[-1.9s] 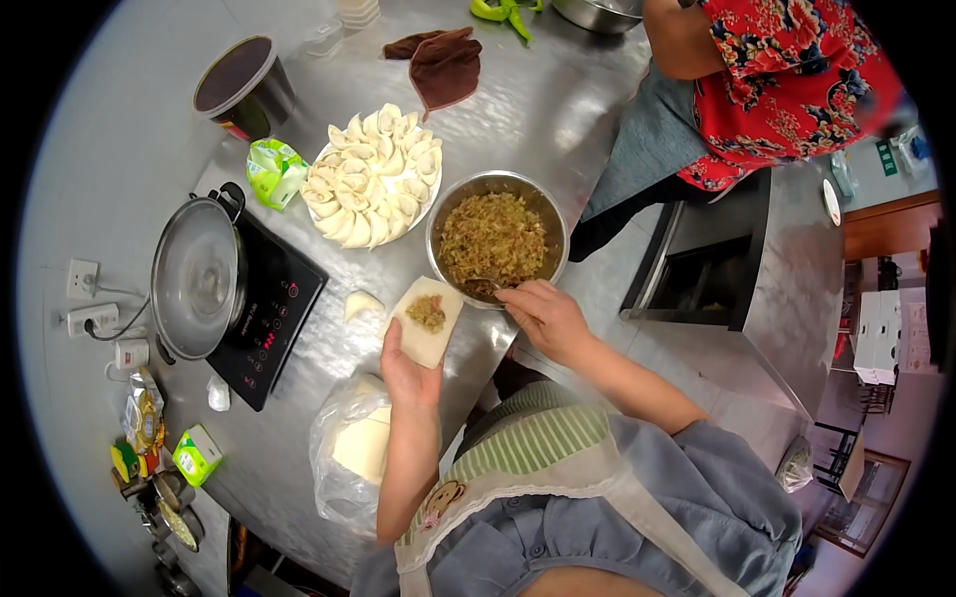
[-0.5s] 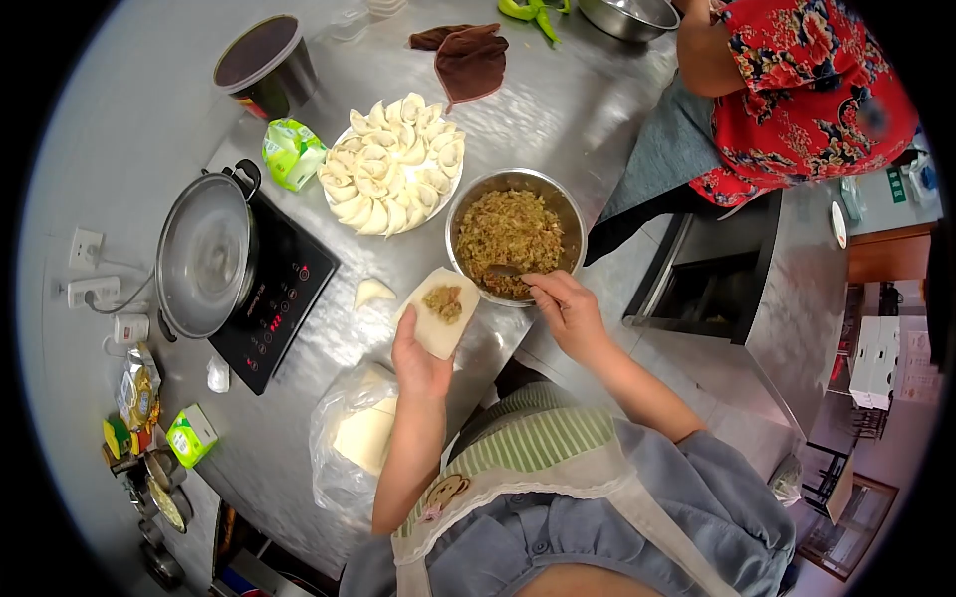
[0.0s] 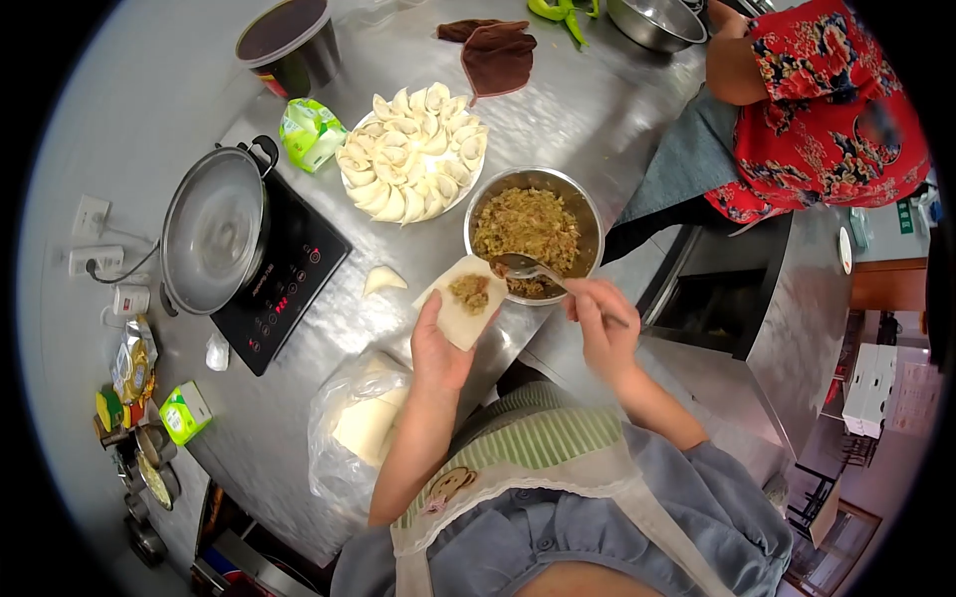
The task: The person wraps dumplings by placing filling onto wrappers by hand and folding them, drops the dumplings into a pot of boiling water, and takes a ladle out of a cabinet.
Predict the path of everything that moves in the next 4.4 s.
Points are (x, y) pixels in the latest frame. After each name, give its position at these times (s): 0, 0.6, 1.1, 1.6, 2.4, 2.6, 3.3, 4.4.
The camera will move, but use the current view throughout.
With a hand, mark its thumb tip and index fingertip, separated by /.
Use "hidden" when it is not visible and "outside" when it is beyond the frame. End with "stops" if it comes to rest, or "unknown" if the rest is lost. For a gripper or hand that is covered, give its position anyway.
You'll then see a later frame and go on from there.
dumpling wrapper with filling: (465, 298) (466, 297) (457, 313) (469, 315) (460, 316) (463, 315) (473, 303) (441, 417)
metal spoon: (541, 272) (512, 282) (528, 282) (533, 289) (519, 296) (517, 294) (537, 277) (558, 238)
left hand: (434, 291)/(459, 273) (438, 290)/(463, 270) (428, 303)/(451, 290) (441, 305)/(464, 293) (438, 306)/(462, 289) (436, 306)/(459, 289) (460, 293)/(469, 277) (432, 424)/(443, 395)
right hand: (580, 297)/(567, 284) (551, 341)/(541, 320) (559, 299)/(554, 285) (564, 288)/(556, 281) (555, 314)/(545, 301) (549, 328)/(538, 317) (567, 322)/(560, 307) (470, 391)/(465, 386)

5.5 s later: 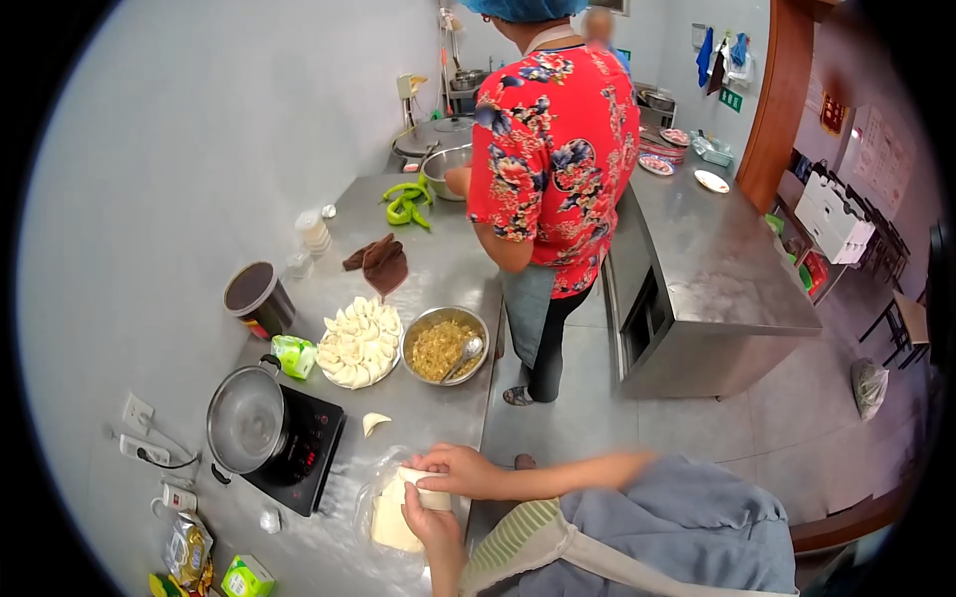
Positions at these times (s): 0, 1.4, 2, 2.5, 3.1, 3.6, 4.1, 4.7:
dumpling wrapper with filling: (426, 485) (527, 444) (559, 447) (592, 443) (581, 431) (534, 425) (491, 427) (511, 432)
left hand: (405, 485)/(408, 462) (518, 448)/(520, 434) (548, 440)/(536, 428) (585, 437)/(569, 423) (579, 436)/(550, 420) (522, 436)/(511, 424) (471, 433)/(472, 422) (488, 439)/(488, 429)
right hand: (423, 484)/(420, 470) (533, 440)/(531, 425) (580, 439)/(562, 422) (616, 435)/(609, 421) (596, 420)/(585, 427) (549, 409)/(539, 415) (504, 407)/(499, 413) (521, 410)/(518, 414)

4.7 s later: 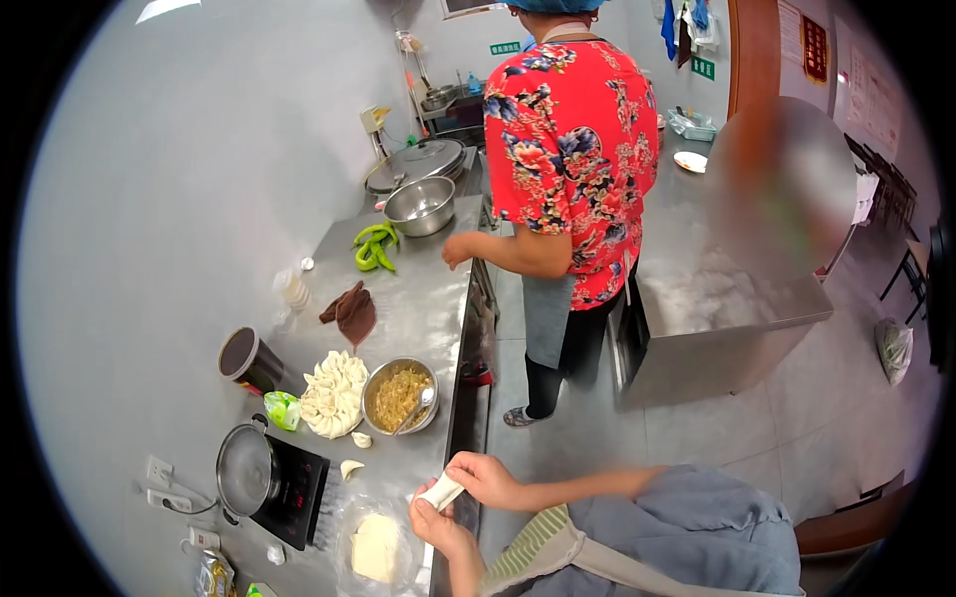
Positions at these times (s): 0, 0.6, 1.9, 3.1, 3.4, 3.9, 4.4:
dumpling wrapper with filling: (442, 491) (446, 524) (384, 574) (405, 558) (383, 561) (389, 574) (380, 591)
left hand: (414, 499)/(423, 486) (422, 533)/(427, 519) (363, 589)/(350, 571) (379, 567)/(382, 550) (364, 574)/(362, 556) (372, 591)/(374, 577) outside/(369, 596)
right hand: (448, 469)/(449, 473) (449, 502)/(454, 502) (390, 549)/(391, 557) (412, 547)/(414, 542) (396, 546)/(383, 544) (396, 560)/(385, 554) (385, 583)/(381, 570)

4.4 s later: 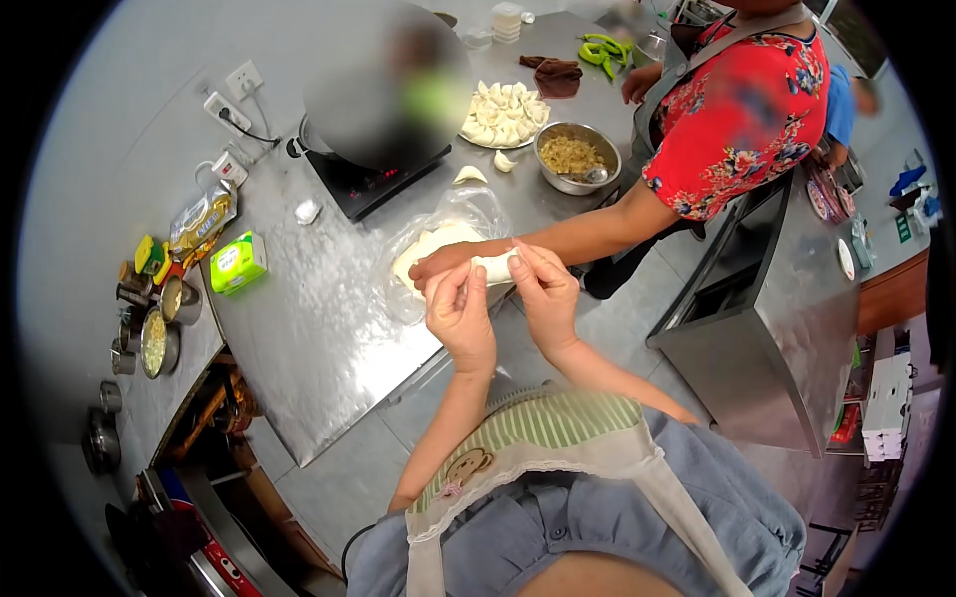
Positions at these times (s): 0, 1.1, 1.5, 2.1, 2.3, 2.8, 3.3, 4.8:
dumpling wrapper with filling: (494, 267) (455, 245) (454, 256) (452, 270) (453, 263) (430, 257) (411, 236) (405, 163)
crescent-shaped dumpling: (469, 175) (469, 175) (469, 175) (469, 175) (469, 175) (469, 175) (469, 175) (439, 150)
left hand: (478, 269)/(475, 266) (448, 251)/(443, 237) (437, 255)/(442, 242) (451, 276)/(444, 253) (453, 277)/(447, 255) (435, 269)/(428, 248) (410, 235)/(408, 224) (404, 161)/(400, 159)
right hand: (513, 261)/(515, 247) (475, 249)/(467, 226) (463, 257)/(446, 233) (464, 267)/(467, 269) (466, 267)/(467, 268) (445, 255)/(449, 261) (435, 219)/(438, 205) (437, 151)/(437, 148)

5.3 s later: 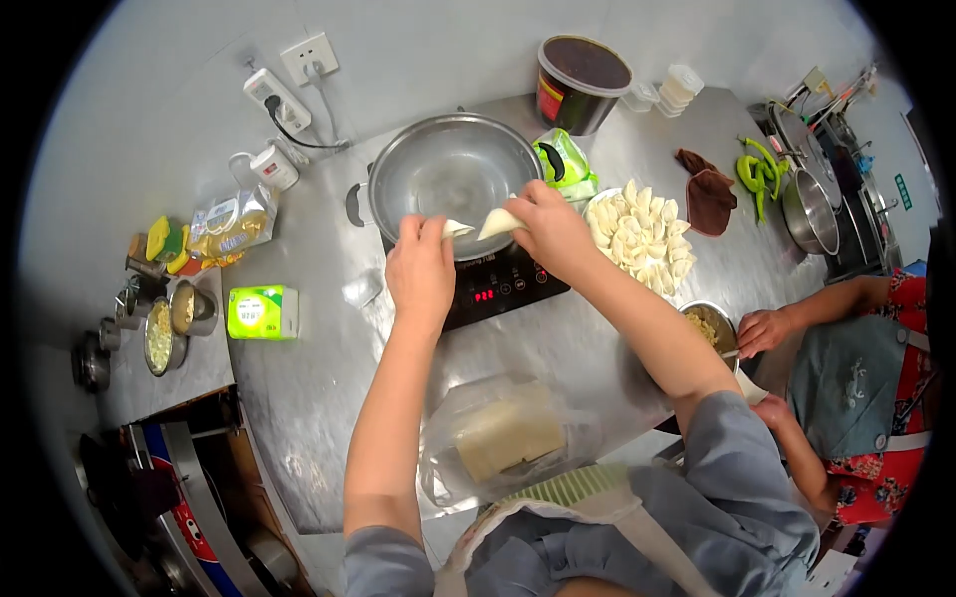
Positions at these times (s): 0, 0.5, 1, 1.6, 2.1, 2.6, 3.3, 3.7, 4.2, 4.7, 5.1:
left hand: (448, 241)/(441, 223) (445, 214)/(449, 207) (423, 317)/(416, 295) (543, 339)/(541, 322) (593, 308)/(588, 282) (603, 282)/(605, 261) (608, 284)/(602, 260) (608, 282)/(603, 257) (609, 277)/(599, 250) (611, 284)/(600, 262) (609, 290)/(604, 274)
right hand: (518, 232)/(512, 213) (519, 200)/(507, 195) (587, 329)/(582, 320) (611, 298)/(620, 259) (624, 299)/(633, 257) (649, 308)/(656, 272) (653, 272)/(658, 254) (658, 263)/(659, 259) (641, 251)/(648, 234) (624, 254)/(637, 237) (618, 253)/(632, 232)

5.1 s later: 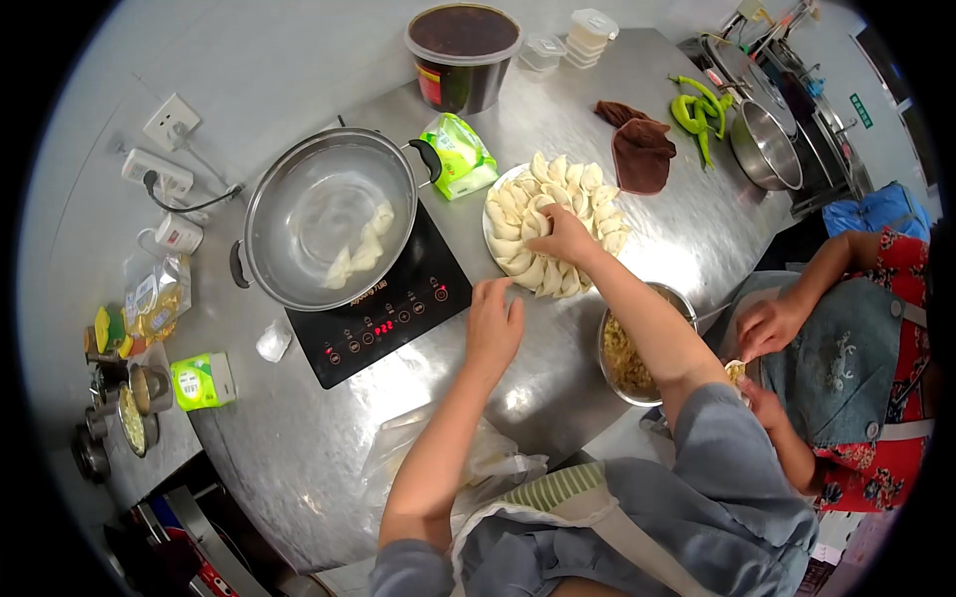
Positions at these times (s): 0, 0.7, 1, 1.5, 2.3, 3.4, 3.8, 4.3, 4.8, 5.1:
handful of dumplings: (539, 218) (542, 218) (545, 219) (397, 162) (362, 189) stops
handful of dumplings: (541, 273) (541, 273) (541, 273) (541, 273) (541, 273) (529, 271) (514, 263) (328, 235) (331, 248) (331, 248)
left hand: (515, 301)/(507, 281) (465, 350)/(462, 332) (419, 369)/(419, 352) (376, 422)/(374, 404) (412, 439)/(411, 420) (520, 289)/(515, 267) (500, 286)/(484, 262) (320, 255)/(305, 237) (399, 288)/(393, 264) (494, 361)/(491, 343)
right hand: (529, 246)/(545, 215) (533, 247)/(538, 211) (538, 248)/(541, 212) (382, 180)/(380, 151) (501, 212)/(499, 184) (547, 301)/(536, 251) (525, 292)/(507, 238) (354, 246)/(326, 217) (508, 199)/(502, 185) (511, 267)/(508, 246)

